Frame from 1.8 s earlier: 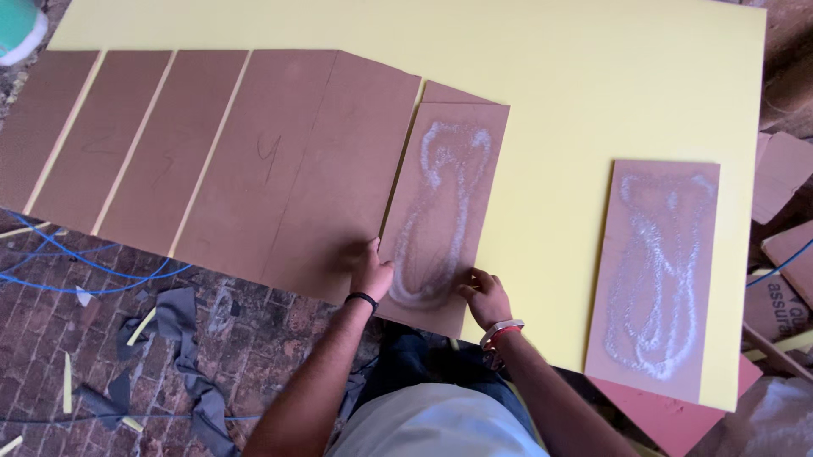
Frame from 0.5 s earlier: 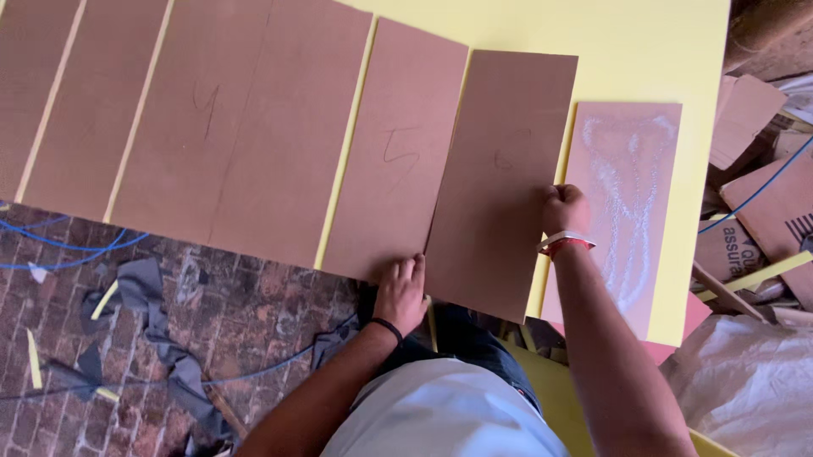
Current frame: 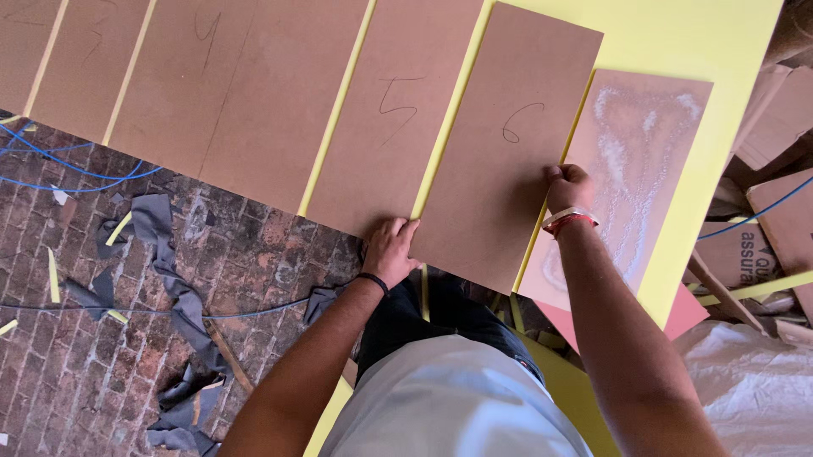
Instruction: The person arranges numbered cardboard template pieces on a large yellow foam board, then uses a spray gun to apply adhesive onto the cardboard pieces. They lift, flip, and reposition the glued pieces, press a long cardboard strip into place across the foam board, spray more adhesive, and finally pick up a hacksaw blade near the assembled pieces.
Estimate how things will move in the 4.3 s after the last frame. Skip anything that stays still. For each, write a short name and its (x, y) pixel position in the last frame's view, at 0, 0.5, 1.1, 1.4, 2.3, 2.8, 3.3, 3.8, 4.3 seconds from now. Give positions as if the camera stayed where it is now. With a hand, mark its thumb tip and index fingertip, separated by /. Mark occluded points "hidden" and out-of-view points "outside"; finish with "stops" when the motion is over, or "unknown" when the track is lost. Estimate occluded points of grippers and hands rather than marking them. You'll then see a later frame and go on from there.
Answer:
cardboard panel numbered 6: (506, 146) (501, 151) (500, 155) (503, 153) (507, 156) (542, 189) stops
cardboard panel numbered 7: (622, 190) (622, 190) (622, 190) (622, 190) (622, 190) (622, 190) (622, 190) (617, 220) (665, 228)
left hand: (420, 264)/(417, 222) (423, 260)/(418, 220) (424, 265)/(420, 221) (425, 265)/(421, 222) (419, 268)/(417, 223) (498, 243)/(506, 184) (520, 256)/(532, 226) (551, 230)/(545, 234) (606, 178)/(608, 172)
right hand: (551, 165)/(549, 170) (549, 164)/(554, 168) (549, 170)/(556, 177) (546, 170)/(559, 179) (554, 173)/(554, 173) (561, 260)/(563, 259) (570, 347)/(587, 340) (576, 341)/(600, 341) (603, 349)/(609, 352)

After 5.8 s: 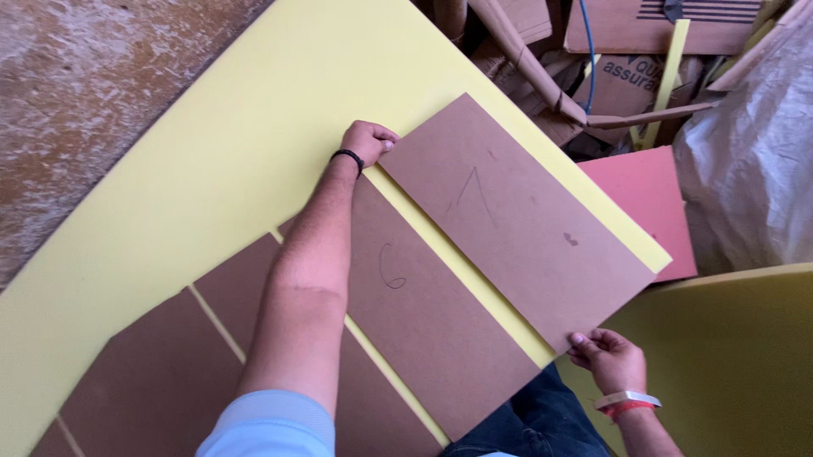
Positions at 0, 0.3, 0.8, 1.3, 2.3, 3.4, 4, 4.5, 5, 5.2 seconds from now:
cardboard panel numbered 7: (514, 222) (511, 226) (506, 229) (499, 226) (499, 223) (496, 205) (482, 254) stops
left hand: (394, 142)/(400, 135) (391, 147)/(398, 140) (389, 152)/(394, 145) (388, 153)/(394, 146) (461, 233)/(434, 189) (464, 272)/(462, 244) (527, 436)/(550, 421) outside outside outside
right hand: (578, 334)/(578, 340) (572, 335)/(574, 344) (569, 336)/(573, 342) (561, 344)/(567, 358) (558, 334)/(567, 340) (520, 292)/(519, 274) outside outside outside outside

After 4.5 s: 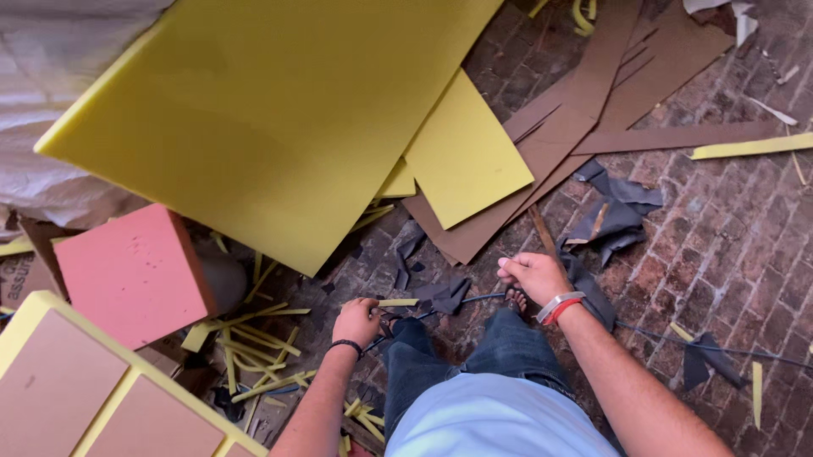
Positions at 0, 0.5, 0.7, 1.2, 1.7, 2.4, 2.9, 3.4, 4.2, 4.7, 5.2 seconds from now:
long angled cardboard strip: (568, 124) (568, 124) (568, 124) (568, 124) (568, 124) (575, 113) (581, 103) (632, 125) (612, 110) outside (573, 350)
left hand: (376, 313)/(376, 305) (485, 287)/(481, 275) (518, 273)/(511, 260) (563, 226)/(560, 219) (590, 182)/(582, 182) (557, 178)/(549, 175) (542, 181)/(530, 177) (599, 211)/(585, 188) (636, 355)/(629, 331) (707, 283)/(686, 275) outside
right hand: (504, 262)/(502, 272) (639, 264)/(633, 275) (671, 246)/(663, 258) (698, 183)/(691, 196) (674, 144)/(666, 148) (579, 130)/(582, 129) (582, 111)/(582, 117) (645, 140)/(648, 150) (607, 136)/(607, 141) outside unknown

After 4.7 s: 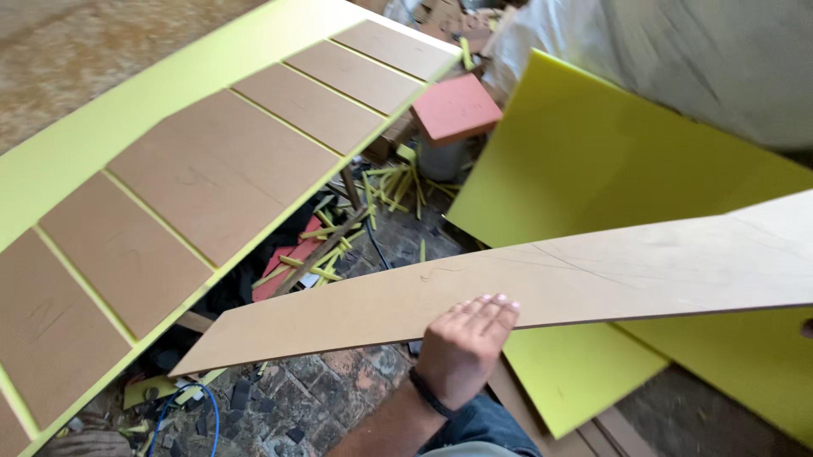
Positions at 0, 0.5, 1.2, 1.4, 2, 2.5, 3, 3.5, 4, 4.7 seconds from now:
long angled cardboard strip: (756, 256) (495, 104) (239, 100) (227, 140) (239, 174) (227, 180) (236, 179) (224, 159) (147, 79) (140, 120)
left hand: (505, 321)/(511, 302) (324, 195)/(334, 188) (110, 219)/(117, 206) (116, 253)/(113, 229) (192, 252)/(181, 238) (208, 242)/(195, 231) (225, 227)/(217, 210) (216, 199)/(214, 182) (113, 96)/(108, 100) (53, 149)/(55, 155)

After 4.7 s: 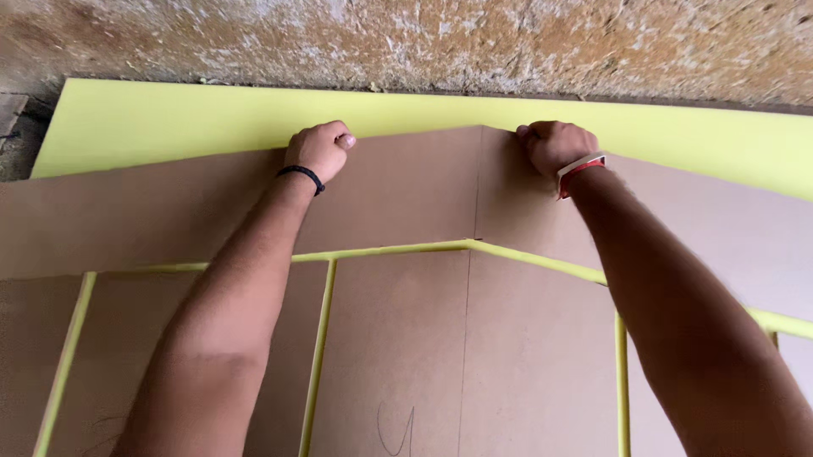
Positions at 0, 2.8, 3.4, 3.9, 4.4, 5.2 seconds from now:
long angled cardboard strip: (479, 183) (501, 180) (483, 200) (471, 200) (483, 189) (525, 216)
left hand: (353, 135)/(351, 137) (301, 226)/(276, 200) (283, 245)/(266, 219) (271, 244)/(251, 220) (433, 322)/(424, 285) (425, 340)/(427, 326)
right hand: (521, 130)/(529, 136) (518, 147)/(541, 127) (576, 189)/(613, 161) (557, 196)/(595, 165) (529, 206)/(555, 147) (588, 228)/(627, 211)

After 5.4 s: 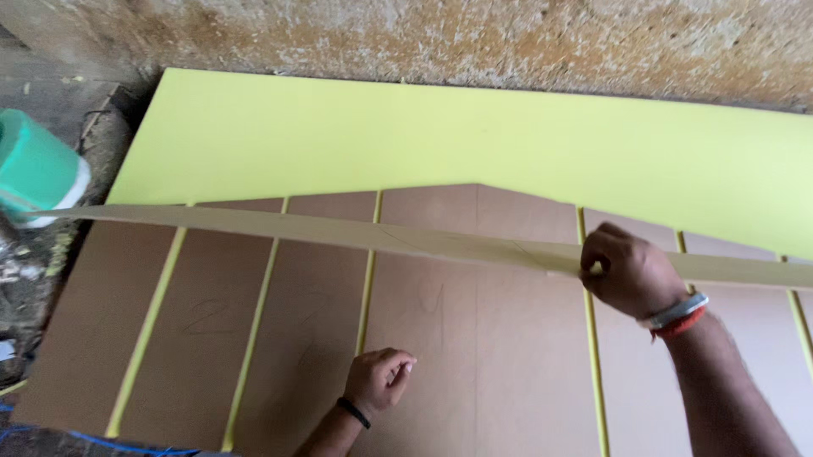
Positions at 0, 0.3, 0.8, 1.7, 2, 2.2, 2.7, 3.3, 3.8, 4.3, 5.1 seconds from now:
long angled cardboard strip: (533, 256) (482, 358) stops
metal spray gun: (13, 248) (13, 248) (13, 248) (34, 255) (17, 273) (57, 277) (402, 379) outside outside outside outside
blue spray gun hose: outside outside outside (43, 451) outside outside outside outside outside outside outside
left hand: (407, 362)/(409, 359) (331, 434)/(335, 429) (300, 401)/(304, 394) (50, 294)/(36, 287) (49, 325)/(34, 320) (83, 353)/(79, 332) outside outside outside outside outside
right hand: (581, 268)/(588, 266) (519, 430)/(515, 408) (393, 373)/(389, 357) (157, 371)/(161, 360) (125, 387)/(137, 376) (57, 375)/(105, 325) (374, 390)/(386, 386) outside outside outside outside

